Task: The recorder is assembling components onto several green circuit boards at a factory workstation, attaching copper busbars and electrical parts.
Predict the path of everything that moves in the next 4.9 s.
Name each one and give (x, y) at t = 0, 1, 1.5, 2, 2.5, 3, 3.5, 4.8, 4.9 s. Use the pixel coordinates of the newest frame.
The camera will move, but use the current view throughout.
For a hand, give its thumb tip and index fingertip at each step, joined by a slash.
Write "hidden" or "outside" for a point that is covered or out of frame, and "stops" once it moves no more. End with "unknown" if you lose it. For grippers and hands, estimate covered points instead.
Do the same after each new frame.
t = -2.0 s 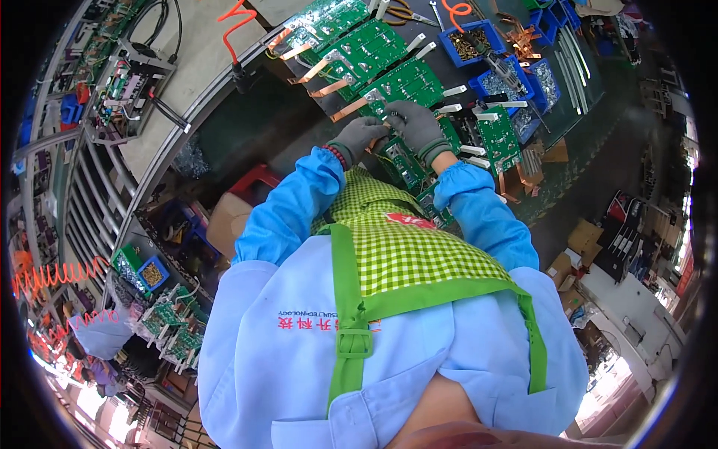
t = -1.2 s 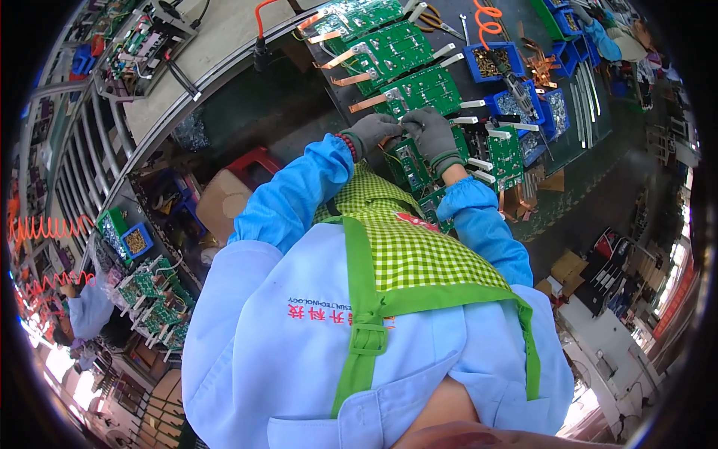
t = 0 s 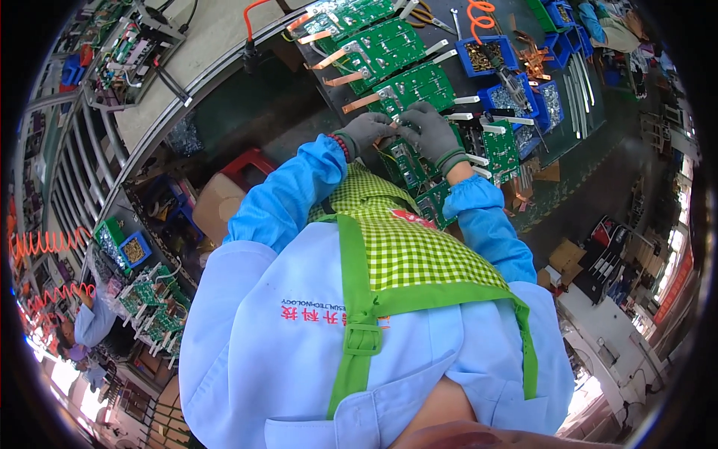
copper busbar strip: hidden (430, 153) (410, 162) (393, 165) (387, 167) (380, 156) (380, 158) (383, 157) hidden
left hand: (397, 131)/(395, 133) (365, 152)/(366, 159) (390, 144)/(391, 148) (390, 158)/(389, 160) (395, 160)/(392, 164) (383, 157)/(380, 162) (382, 160)/(379, 165) (374, 166)/(378, 164) (372, 168)/(378, 168)
right hand: (400, 133)/(409, 119) (415, 168)/(425, 168) (403, 183)/(410, 180) (387, 186)/(392, 182) (395, 186)/(399, 173) (524, 144)/(526, 142) (510, 137)/(511, 135) (533, 111)/(535, 108) (551, 112)/(552, 109)

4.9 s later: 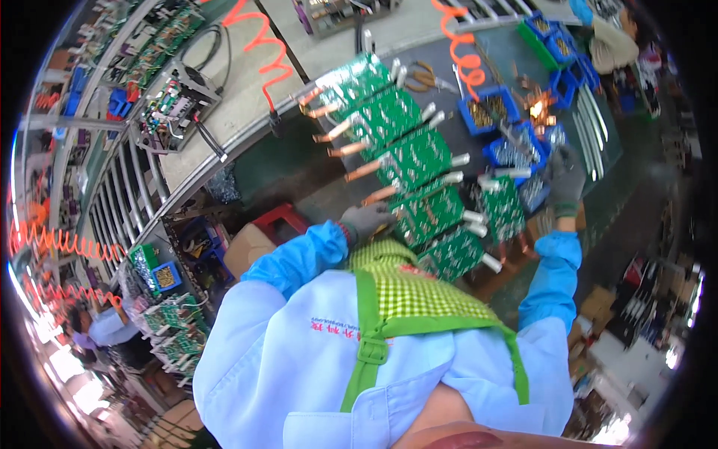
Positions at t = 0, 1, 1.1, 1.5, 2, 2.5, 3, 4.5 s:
left hand: (383, 226)/(389, 226) (402, 216)/(397, 219) (401, 216)/(397, 219) (402, 218)/(398, 220) (400, 219)/(399, 221) (402, 219)/(402, 221) (404, 216)/(404, 220) (240, 129)/(221, 123)
right hand: (550, 155)/(552, 151) (408, 211)/(409, 205) (404, 213)/(406, 208) (405, 213)/(407, 207) (403, 211)/(409, 209) (404, 213)/(410, 210) (403, 221)/(412, 211) (438, 226)/(444, 232)

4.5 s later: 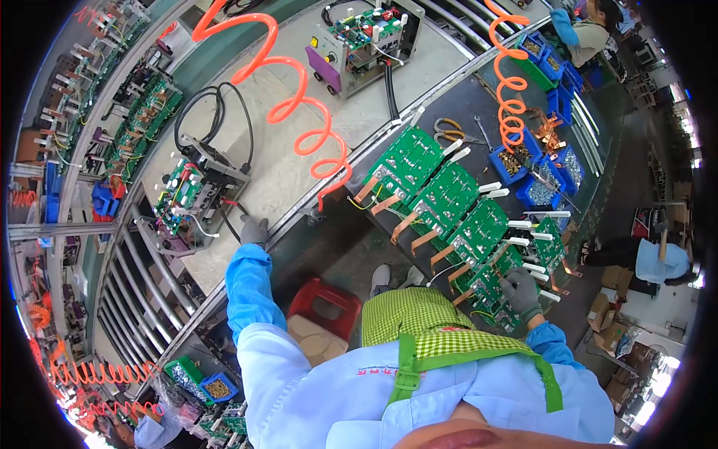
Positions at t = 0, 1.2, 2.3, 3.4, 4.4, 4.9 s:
copper busbar strip: hidden hidden (505, 284) (472, 317) (480, 295) (473, 300)
open machine chassis with black cables: (196, 200) (324, 78) stops
beige conveyor pallet: (247, 174) (332, 108) stops
left hand: (265, 219)/(241, 215) (299, 241)/(302, 233) (462, 290)/(464, 293) (475, 293)/(479, 294) (482, 298)/(479, 305) (475, 303)/(470, 308)
right hand: (504, 283)/(509, 286) (502, 280)/(507, 272) (516, 298)/(519, 289) (484, 338)/(482, 333) (575, 251)/(577, 241) (548, 203)/(547, 194)

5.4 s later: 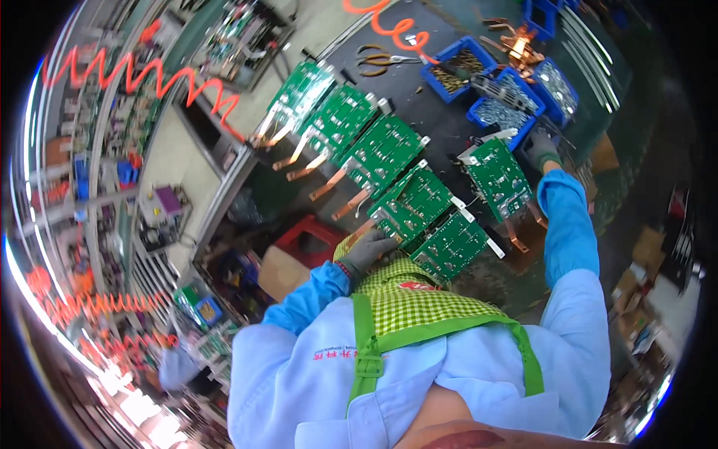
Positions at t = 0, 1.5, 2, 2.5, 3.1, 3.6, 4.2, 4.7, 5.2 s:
left hand: (394, 242)/(394, 249) (402, 239)/(402, 245) (400, 238)/(399, 244) (402, 240)/(399, 246) (402, 239)/(402, 242) (403, 238)/(404, 242) stops
right hand: (528, 150)/(527, 137) (504, 116)/(504, 113) (510, 117)/(510, 114) (528, 121)/(529, 117) (402, 234)/(404, 225) (410, 230)/(411, 221) (408, 234)/(406, 225) (403, 237)/(405, 230) (404, 243)/(409, 231)

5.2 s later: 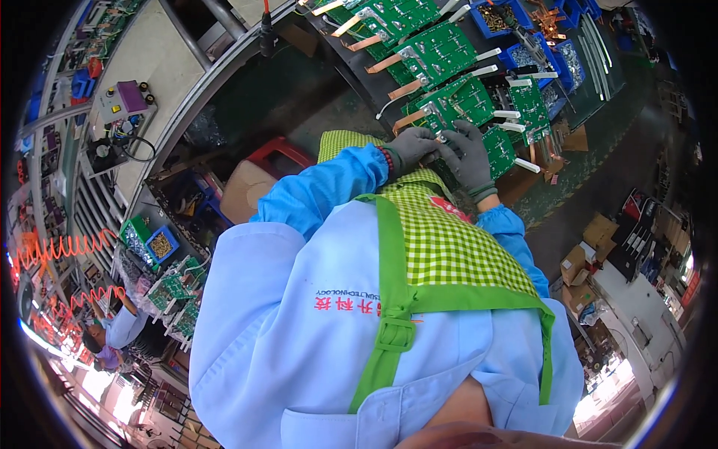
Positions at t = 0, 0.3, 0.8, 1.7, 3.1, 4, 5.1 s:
copper busbar strip: hidden hidden hidden (492, 164) (448, 175) (441, 166) (437, 172)
left hand: (436, 146)/(437, 150) (436, 145)/(437, 149) (415, 142)/(422, 141) (448, 205)/(446, 210) (439, 155)/(443, 162) (451, 167)/(444, 177) (443, 171)/(440, 179)
right hand: (443, 146)/(449, 135) (445, 146)/(451, 139) (462, 126)/(472, 115) (491, 183)/(488, 177) (449, 201)/(453, 199) (578, 123)/(579, 120) (534, 85)/(534, 77)

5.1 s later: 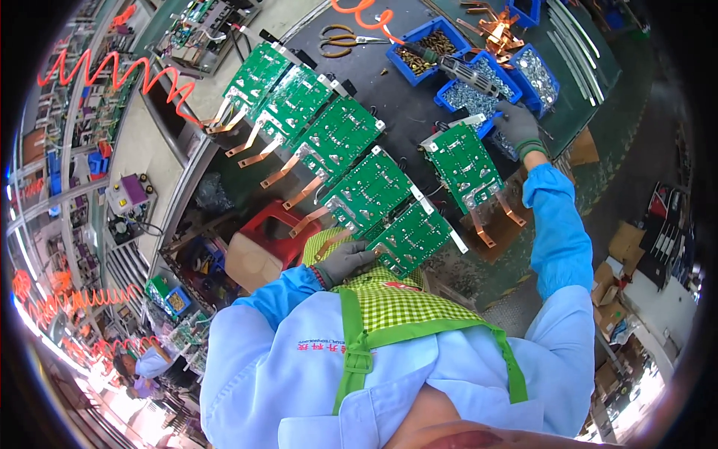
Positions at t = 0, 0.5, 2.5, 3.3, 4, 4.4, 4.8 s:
left hand: (375, 253)/(376, 259) (385, 251)/(381, 261) (383, 240)/(388, 240) (382, 244)/(384, 246) (377, 254)/(382, 250) stops
right hand: (498, 121)/(498, 110) (486, 109)/(488, 108) (385, 241)/(387, 235) (386, 246)/(389, 239) stops

